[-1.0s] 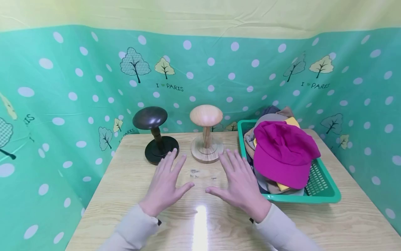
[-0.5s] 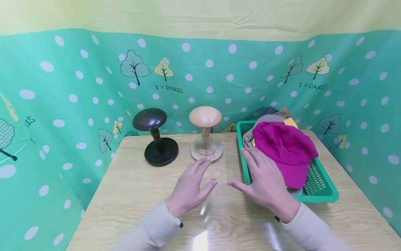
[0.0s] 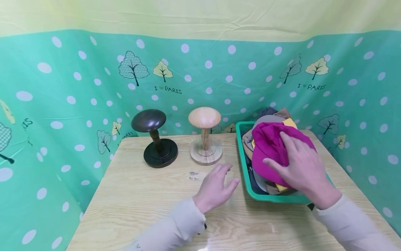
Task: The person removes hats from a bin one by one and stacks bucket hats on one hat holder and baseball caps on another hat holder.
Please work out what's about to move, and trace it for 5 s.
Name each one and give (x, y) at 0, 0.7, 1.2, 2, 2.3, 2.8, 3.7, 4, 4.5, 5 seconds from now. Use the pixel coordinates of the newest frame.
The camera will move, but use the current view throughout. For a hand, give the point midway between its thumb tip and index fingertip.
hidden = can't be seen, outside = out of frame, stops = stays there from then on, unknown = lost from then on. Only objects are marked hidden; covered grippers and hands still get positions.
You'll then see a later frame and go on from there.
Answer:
magenta baseball cap: (278, 151) (278, 151) (279, 153) (279, 153) (281, 151) (281, 150) (258, 148) (245, 159) (229, 170) (207, 175)
left hand: (234, 173) (245, 172) (246, 175) (246, 176) (246, 176) (246, 177) (234, 159) (223, 168) (205, 179) (181, 186)
right hand: (271, 149) (295, 137) (297, 140) (305, 138) (309, 134) (309, 129) (285, 121) (268, 130) (251, 143) (239, 163)

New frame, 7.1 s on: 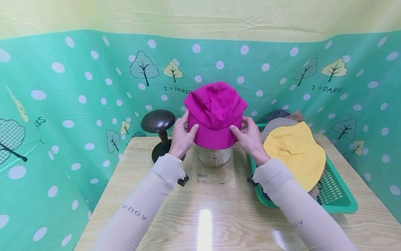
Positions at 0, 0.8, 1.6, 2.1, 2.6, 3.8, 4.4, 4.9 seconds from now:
magenta baseball cap: (215, 115) (214, 137) (213, 140) (215, 137) stops
left hand: (190, 116) (193, 143) (193, 152) (197, 157) (209, 166) (250, 181) (258, 185) (259, 186)
right hand: (234, 122) (230, 148) (222, 152) (222, 157) (227, 166) (302, 144) (312, 143) unknown

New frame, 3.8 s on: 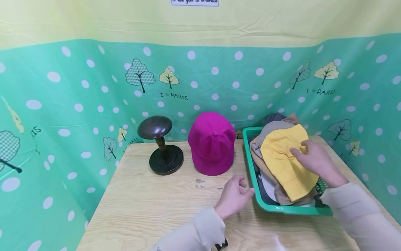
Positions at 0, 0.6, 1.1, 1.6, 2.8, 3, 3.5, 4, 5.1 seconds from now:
yellow bucket hat: (288, 160) (288, 160) (288, 160) (289, 159) (244, 188) (237, 187) (229, 195) (226, 196) (221, 190)
left hand: (248, 185) (255, 188) (256, 189) (256, 189) (244, 170) (239, 173) (236, 181) (230, 184) (193, 179)
right hand: (297, 146) (308, 145) unknown

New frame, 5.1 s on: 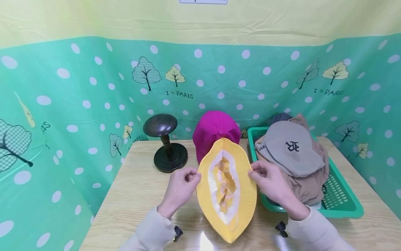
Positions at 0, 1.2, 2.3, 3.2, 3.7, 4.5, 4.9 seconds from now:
yellow bucket hat: (227, 190) (210, 178) (211, 192) (190, 170) (167, 140) (159, 137) (161, 145)
left hand: (197, 178) (168, 186) (167, 187) (152, 173) (136, 139) (131, 140) (135, 156)
right hand: (247, 172) (252, 182) (249, 186) (226, 162) (195, 134) (180, 140) (181, 153)

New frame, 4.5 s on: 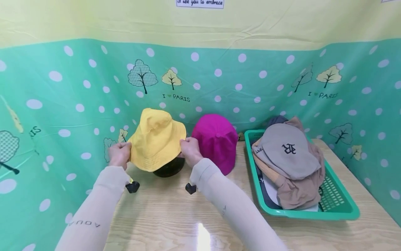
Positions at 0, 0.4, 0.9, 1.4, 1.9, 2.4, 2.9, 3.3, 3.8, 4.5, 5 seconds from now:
yellow bucket hat: (156, 141) (158, 149) (156, 154) (159, 154) stops
left hand: (126, 144) (130, 160) (124, 165) (118, 161) (137, 162) (172, 171) (213, 179) (237, 189) (257, 200) (262, 206) (262, 206)
right hand: (177, 143) (178, 157) (178, 161) (186, 167) (210, 178) (241, 175) (274, 156) (294, 152) (306, 151) (310, 156) (308, 158)

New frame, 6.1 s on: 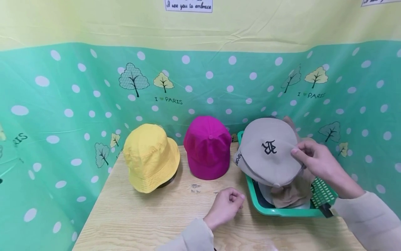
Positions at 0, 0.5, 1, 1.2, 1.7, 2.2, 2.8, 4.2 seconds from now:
gray baseball cap with black letter logo: (269, 151) (261, 159) (250, 168) (244, 173) (233, 191) (226, 203) (219, 208) (215, 178)
left hand: (243, 200) (228, 184) (217, 169) (213, 161) (219, 162) (217, 174) (208, 186) (184, 182)
right hand: (293, 151) (285, 157) (271, 166) (262, 172) (242, 186) (236, 195) (230, 197) (243, 198)

